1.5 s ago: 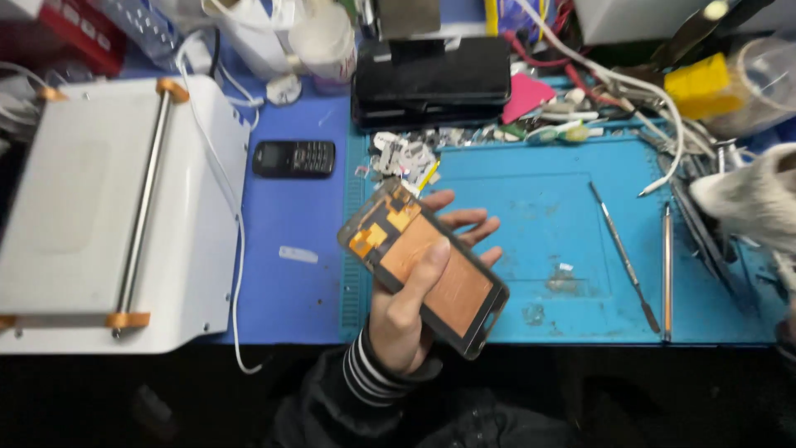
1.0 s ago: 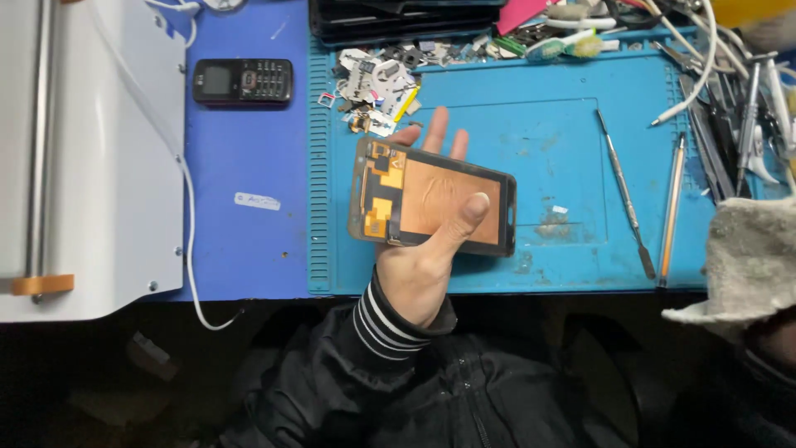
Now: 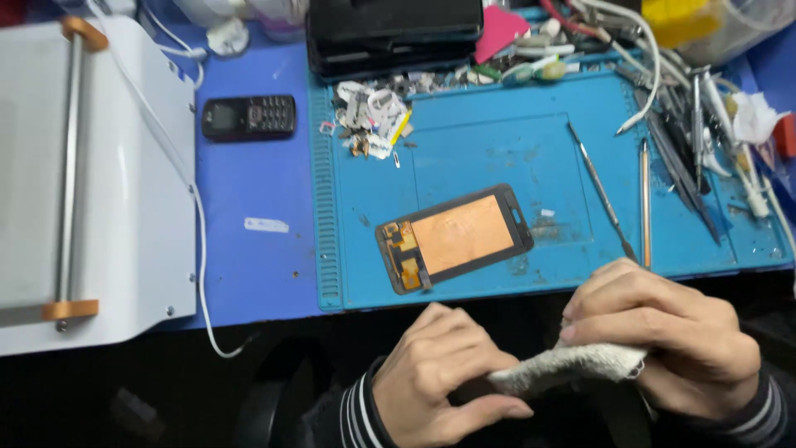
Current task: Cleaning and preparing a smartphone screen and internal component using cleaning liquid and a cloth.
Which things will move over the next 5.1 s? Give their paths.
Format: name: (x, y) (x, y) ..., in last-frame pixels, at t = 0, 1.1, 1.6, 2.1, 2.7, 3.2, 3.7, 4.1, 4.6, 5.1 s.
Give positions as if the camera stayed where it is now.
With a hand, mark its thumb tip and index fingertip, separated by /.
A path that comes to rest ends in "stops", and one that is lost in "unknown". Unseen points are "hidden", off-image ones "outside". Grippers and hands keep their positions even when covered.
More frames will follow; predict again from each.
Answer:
stained white cleaning cloth: (572, 366) (523, 334) (495, 332) (486, 348) (456, 342) (412, 312) (423, 322) (444, 320) (458, 335) (471, 363)
clear plastic spray bottle: hidden hidden outside (765, 46) (622, 272) (528, 419) (517, 431) (583, 401) (739, 114) outside
left hand: (521, 408)/(514, 379) (478, 370)/(493, 364) (474, 361)/(473, 356) (455, 353)/(460, 342) (412, 350)/(432, 294) (393, 346)/(395, 263) (407, 355)/(406, 273) (425, 358)/(426, 283) (426, 358)/(435, 309) (440, 357)/(454, 328)

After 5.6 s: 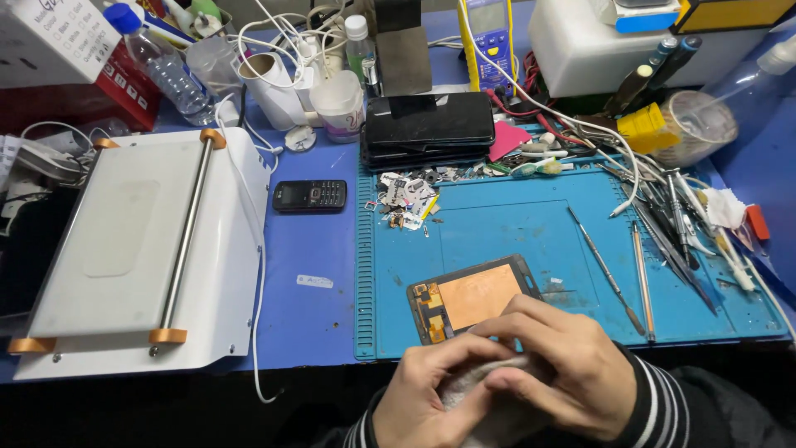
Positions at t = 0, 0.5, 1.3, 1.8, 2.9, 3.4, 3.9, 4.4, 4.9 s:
stained white cleaning cloth: (491, 396) (530, 428) (620, 336) (509, 299) (484, 268) (494, 322) (483, 269) (538, 302) (498, 317)
left hand: (503, 390)/(509, 367) (516, 410)/(503, 388) (518, 373)/(518, 347) (467, 318)/(432, 249) (466, 321)/(429, 248) (470, 318)/(432, 243) (472, 333)/(441, 253) (469, 327)/(438, 252) (465, 334)/(429, 261)
right hand: (493, 386)/(475, 339) (557, 410)/(564, 420) (584, 342)/(603, 321) (519, 311)/(496, 285) (500, 289)/(477, 265) (514, 340)/(479, 304) (498, 300)/(472, 260) (528, 349)/(518, 293) (524, 338)/(492, 314)

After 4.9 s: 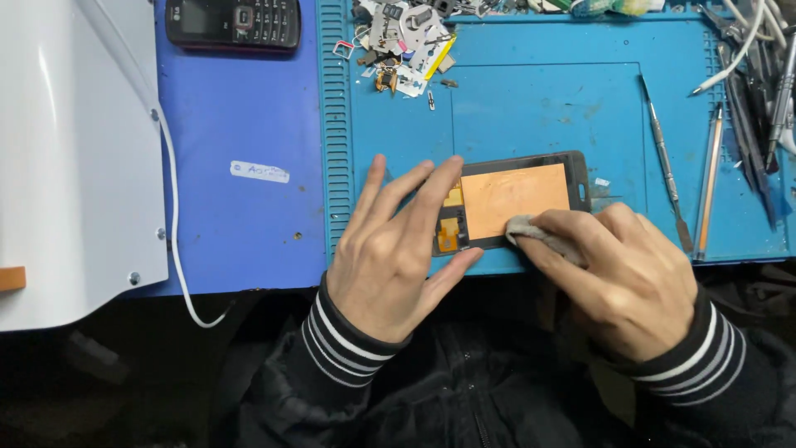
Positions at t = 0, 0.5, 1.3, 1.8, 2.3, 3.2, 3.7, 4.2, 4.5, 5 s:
stained white cleaning cloth: (537, 234) (507, 165) (489, 236) (481, 173) (497, 227) (514, 173) (632, 199) (509, 191) (659, 176) (509, 191)
left hand: (487, 251)/(458, 150) (471, 253)/(449, 151) (471, 263)/(443, 141) (474, 261)/(439, 132) (479, 259)/(447, 131) (491, 263)/(472, 156) (493, 262)/(468, 156) (489, 263)/(470, 163) (495, 266)/(466, 167) (488, 265)/(466, 167)
right hand: (566, 264)/(532, 231) (511, 198)/(478, 169) (500, 256)/(470, 219) (498, 209)/(467, 177) (509, 254)/(483, 218) (529, 202)/(520, 162) (636, 230)/(613, 177) (530, 220)/(519, 179) (659, 181)/(645, 157) (518, 231)/(505, 187)

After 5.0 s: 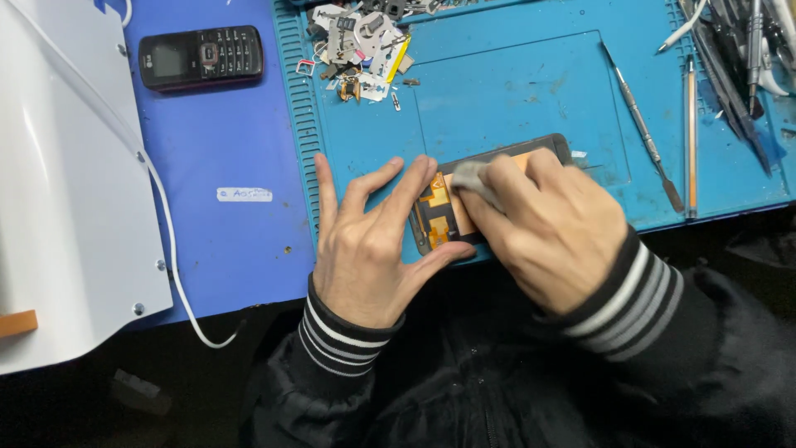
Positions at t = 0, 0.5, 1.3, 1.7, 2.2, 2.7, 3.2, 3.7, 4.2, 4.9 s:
stained white cleaning cloth: (474, 180) (547, 259) (489, 233) (577, 213) (515, 190) (450, 201) (552, 157) (477, 186) (524, 174) (499, 209)
right hand: (490, 217)/(470, 176) (564, 278)/(511, 243) (514, 257)/(490, 225) (592, 223)/(562, 194) (525, 213)/(500, 181) (474, 220)/(454, 189) (538, 168)/(518, 147) (502, 199)/(475, 174) (529, 192)/(503, 170) (522, 230)/(489, 202)

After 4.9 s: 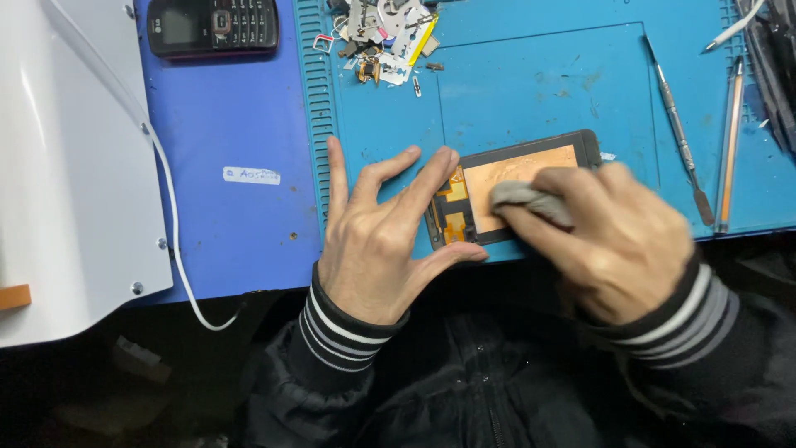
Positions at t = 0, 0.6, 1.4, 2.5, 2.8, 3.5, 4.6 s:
stained white cleaning cloth: (530, 200) (578, 211) (656, 193) (596, 198) (610, 186) (579, 203) (691, 215)
left hand: (483, 253)/(445, 150) (486, 252)/(447, 149) (497, 258)/(464, 153) (499, 255)/(471, 152) (497, 253)/(472, 153) (499, 251)/(471, 150) (508, 285)/(486, 169)
right hand: (552, 225)/(519, 191) (583, 239)/(545, 218) (675, 228)/(626, 180) (622, 205)/(604, 168) (619, 199)/(605, 165) (602, 209)/(585, 176) (650, 240)/(687, 217)

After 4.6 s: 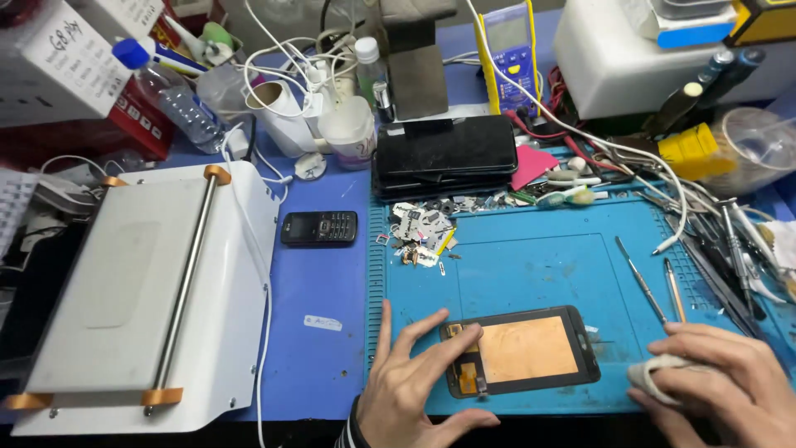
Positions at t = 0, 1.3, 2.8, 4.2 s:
stained white cleaning cloth: (659, 376) (602, 378) (578, 400) (561, 405)
left hand: (499, 415)/(477, 328) (478, 358)/(458, 325) (504, 406)/(505, 387) (500, 391)/(472, 363)
right hand: (637, 400)/(653, 376) (673, 326)/(668, 308) (634, 413)/(656, 284) (690, 368)/(698, 376)

